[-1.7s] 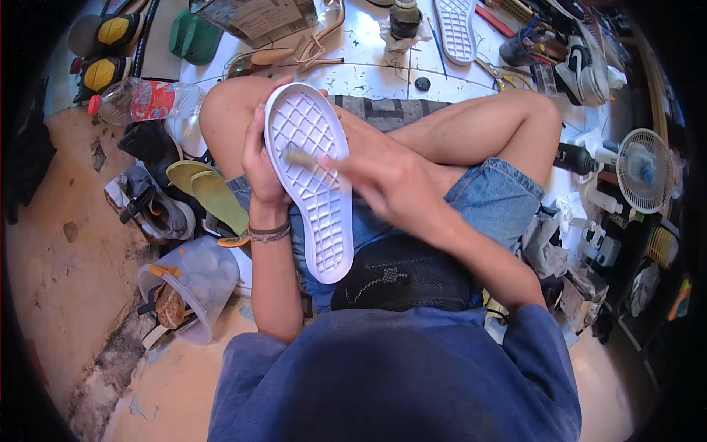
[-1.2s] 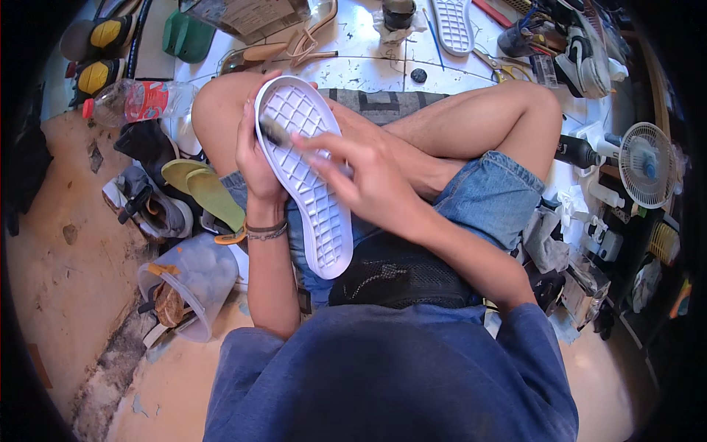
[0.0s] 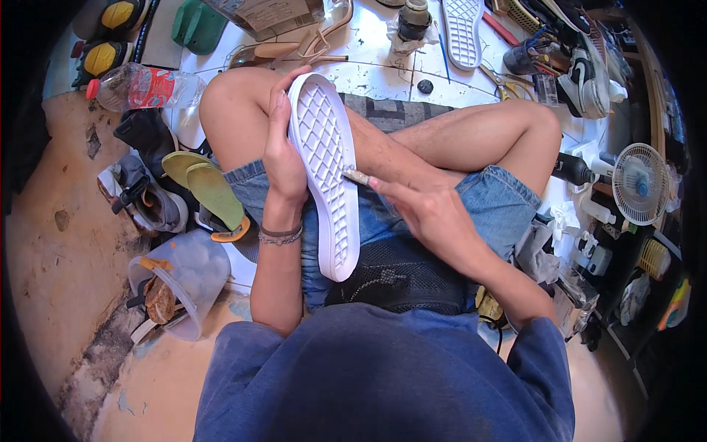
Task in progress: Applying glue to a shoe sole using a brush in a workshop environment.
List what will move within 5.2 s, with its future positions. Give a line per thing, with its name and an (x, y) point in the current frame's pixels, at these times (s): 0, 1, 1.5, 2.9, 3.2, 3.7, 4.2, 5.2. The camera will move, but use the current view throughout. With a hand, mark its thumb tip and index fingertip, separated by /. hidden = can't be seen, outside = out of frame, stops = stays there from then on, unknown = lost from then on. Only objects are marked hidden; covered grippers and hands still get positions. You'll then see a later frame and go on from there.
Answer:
white rubber shoe sole: (328, 177) (317, 179) (312, 181) (308, 204) (335, 229) (347, 226) stops
white-handled glue brush: (384, 188) (361, 149) (337, 191) (349, 157) (363, 174) (391, 201) (370, 180) (390, 215)
left hand: (278, 93)/(308, 69) (256, 107)/(296, 74) (255, 111)/(295, 80) (258, 109)/(318, 85) (291, 128)/(346, 109) (314, 136)/(360, 119) (316, 139)/(356, 121) (318, 141)/(360, 126)
right hand: (397, 187)/(375, 167) (369, 161)/(352, 141) (360, 191)/(338, 176) (368, 160)/(352, 150) (392, 184)/(372, 182) (410, 211)/(393, 204) (387, 167)/(376, 159) (408, 204)/(397, 198)

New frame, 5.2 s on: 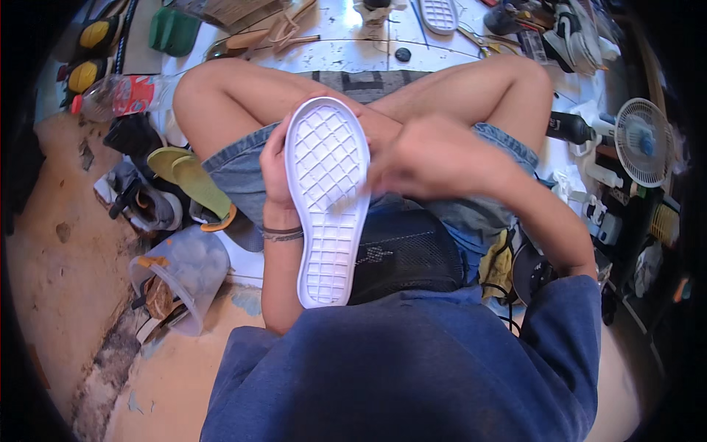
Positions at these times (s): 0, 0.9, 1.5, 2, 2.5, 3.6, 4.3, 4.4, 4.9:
white rubber shoe sole: (328, 201) (336, 197) (336, 195) (335, 195) (339, 185) (338, 174) stops
white-handled glue brush: (373, 185) (358, 148) (376, 190) outside outside outside outside outside outside
left hand: (292, 117)/(334, 96) (300, 112)/(341, 91) (301, 111)/(344, 91) (302, 112)/(343, 93) (308, 109)/(347, 90) stops
right hand: (391, 171)/(379, 166) (371, 144)/(358, 141) (391, 188)/(379, 181) (523, 8)/outside outside outside outside outside outside

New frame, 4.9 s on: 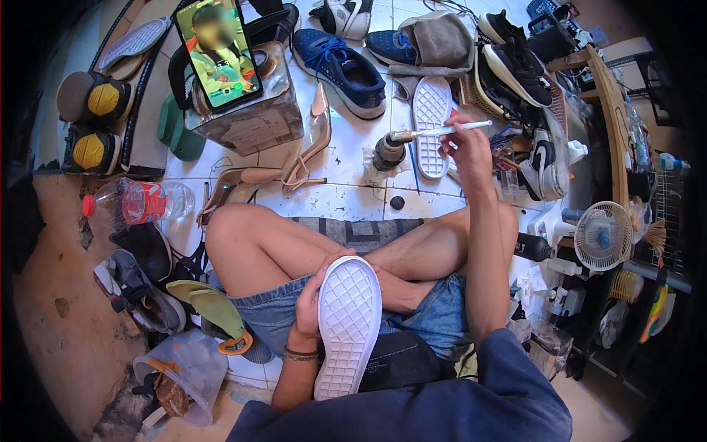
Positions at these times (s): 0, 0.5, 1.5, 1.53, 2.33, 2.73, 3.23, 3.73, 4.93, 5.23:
white rubber shoe sole: (348, 327) (344, 331) (396, 271) (395, 271) (391, 272) (389, 269) (391, 269) stops
white-handled glue brush: (442, 130) (442, 124) (438, 268) (428, 275) (403, 296) (405, 289) (417, 259) (392, 306) (393, 298) (393, 314)
left hand: (322, 270)/(354, 251) (316, 326)/(340, 305) (378, 241)/(413, 253) (377, 241)/(412, 252) (378, 239)/(410, 253) (376, 239)/(406, 253) (379, 239)/(410, 253) (374, 235)/(407, 247) (376, 232)/(405, 244) (382, 237)/(403, 248)
right hand: (464, 125)/(454, 124) (460, 121)/(448, 119) (437, 282)/(437, 273) (429, 287)/(428, 279) (408, 297)/(411, 280) (416, 286)/(418, 268) (424, 261)/(431, 245) (400, 299)/(403, 282) (400, 303)/(406, 287) (396, 307)/(401, 292)

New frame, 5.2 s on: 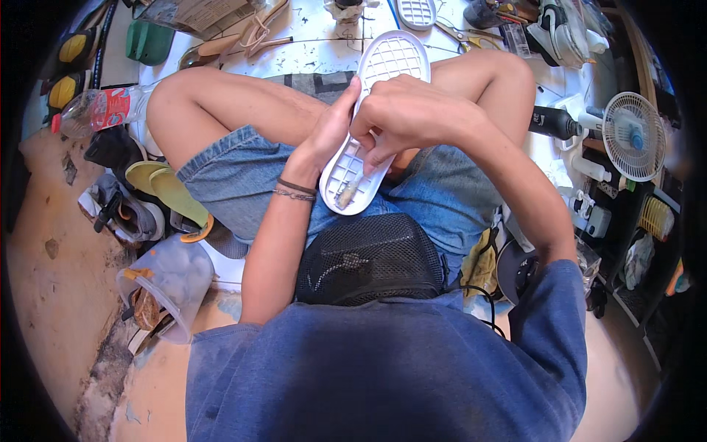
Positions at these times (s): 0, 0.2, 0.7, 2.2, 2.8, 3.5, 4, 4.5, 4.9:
white rubber shoe sole: (373, 123) (369, 123) (365, 125) (368, 123) (372, 133) (372, 125) (439, 17) outside outside
white-handled glue brush: (367, 169) (365, 160) (371, 135) (409, 104) (353, 130) (424, 73) (524, 74) (535, 79) (542, 85)
left hand: (349, 79)/(383, 98) (351, 85)/(386, 111) (351, 76)/(396, 109) (347, 78)/(400, 104) (353, 82)/(400, 127) (343, 86)/(392, 117) outside/(442, 24) outside outside
right hand: (371, 159)/(376, 138) (372, 152)/(378, 132) (389, 140)/(395, 122) (409, 119)/(417, 98) (369, 130)/(370, 104) (419, 76)/(437, 64) (526, 86)/(501, 86) (533, 96)/(504, 87) (554, 112)/(516, 95)

